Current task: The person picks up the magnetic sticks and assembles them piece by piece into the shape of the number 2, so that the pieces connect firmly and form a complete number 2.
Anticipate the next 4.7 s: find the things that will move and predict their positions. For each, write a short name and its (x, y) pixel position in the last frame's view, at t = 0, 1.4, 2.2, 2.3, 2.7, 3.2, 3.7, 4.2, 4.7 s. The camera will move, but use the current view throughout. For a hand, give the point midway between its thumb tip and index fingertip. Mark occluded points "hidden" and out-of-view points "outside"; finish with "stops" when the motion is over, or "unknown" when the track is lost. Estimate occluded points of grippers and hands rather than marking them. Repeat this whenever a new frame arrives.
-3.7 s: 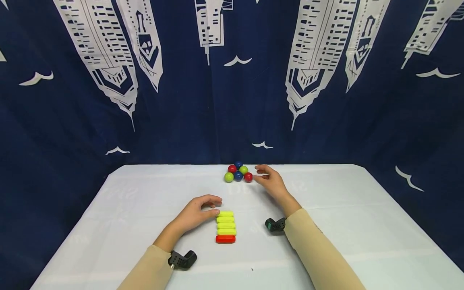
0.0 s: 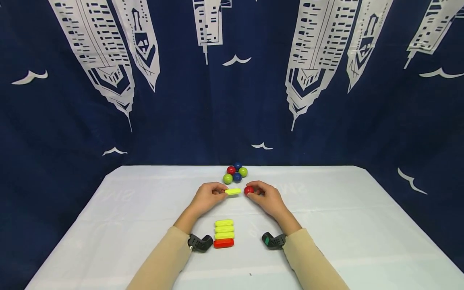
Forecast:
green magnetic ball: (228, 179) (228, 179) (228, 179) (228, 179) (228, 178) (228, 178) (225, 181) (222, 187) (223, 191)
left hand: (232, 193) (233, 193) (229, 181) (228, 179) (233, 178) (233, 179) (231, 181) (228, 188) (229, 192)

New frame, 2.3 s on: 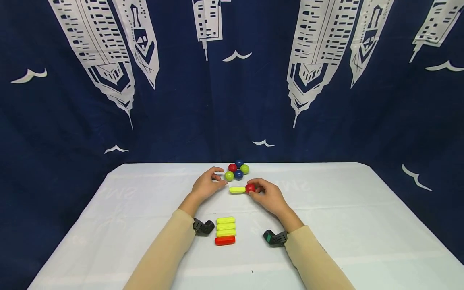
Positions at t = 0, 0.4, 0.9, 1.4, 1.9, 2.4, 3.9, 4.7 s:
green magnetic ball: (229, 176) (229, 176) (229, 176) (226, 178) (223, 185) (224, 189) stops
left hand: (230, 176) (235, 176) (234, 177) (232, 178) (229, 185) (230, 189) stops

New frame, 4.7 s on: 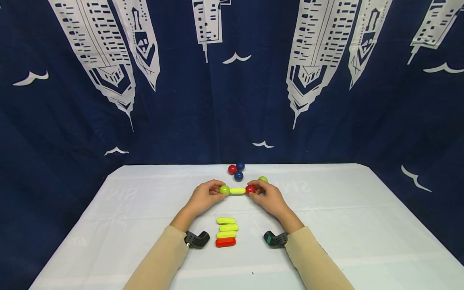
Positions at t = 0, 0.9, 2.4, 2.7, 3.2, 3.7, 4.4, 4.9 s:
yellow magnetic stick: (226, 221) (226, 221) (226, 221) (226, 221) (226, 221) (225, 220) (226, 219) (230, 212)
right hand: (254, 190) (253, 190) (256, 185) (244, 195) (232, 215) (233, 220) (235, 219) (239, 213)

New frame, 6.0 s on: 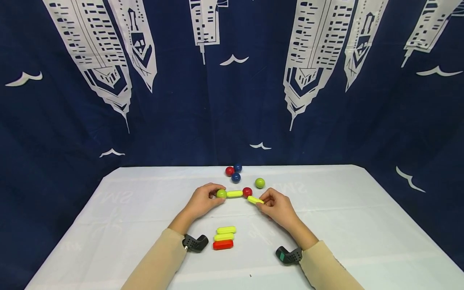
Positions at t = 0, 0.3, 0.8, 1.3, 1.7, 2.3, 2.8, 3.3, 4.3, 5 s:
right hand: (263, 203) (265, 203) (265, 202) (261, 204) (258, 206) (257, 207) (258, 207) (258, 207) (268, 185) (264, 190)

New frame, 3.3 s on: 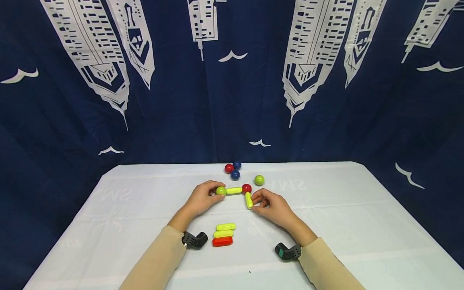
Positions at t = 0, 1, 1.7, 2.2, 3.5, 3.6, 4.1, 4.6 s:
green magnetic ball: (259, 180) (259, 180) (260, 188) (260, 200) (252, 213) stops
right hand: (257, 204) (268, 182) (263, 187) (264, 200) (257, 212) stops

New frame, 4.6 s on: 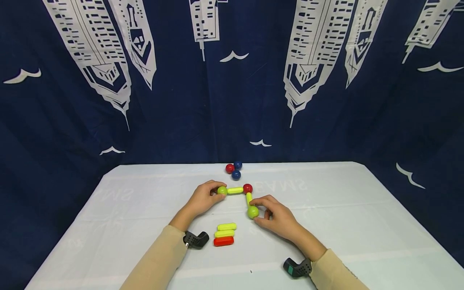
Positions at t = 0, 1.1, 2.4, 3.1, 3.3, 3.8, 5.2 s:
left hand: (231, 191) (230, 191) (231, 191) (230, 190) (230, 189) (222, 190) (228, 224)
right hand: (258, 212) (259, 187) (252, 186) stops

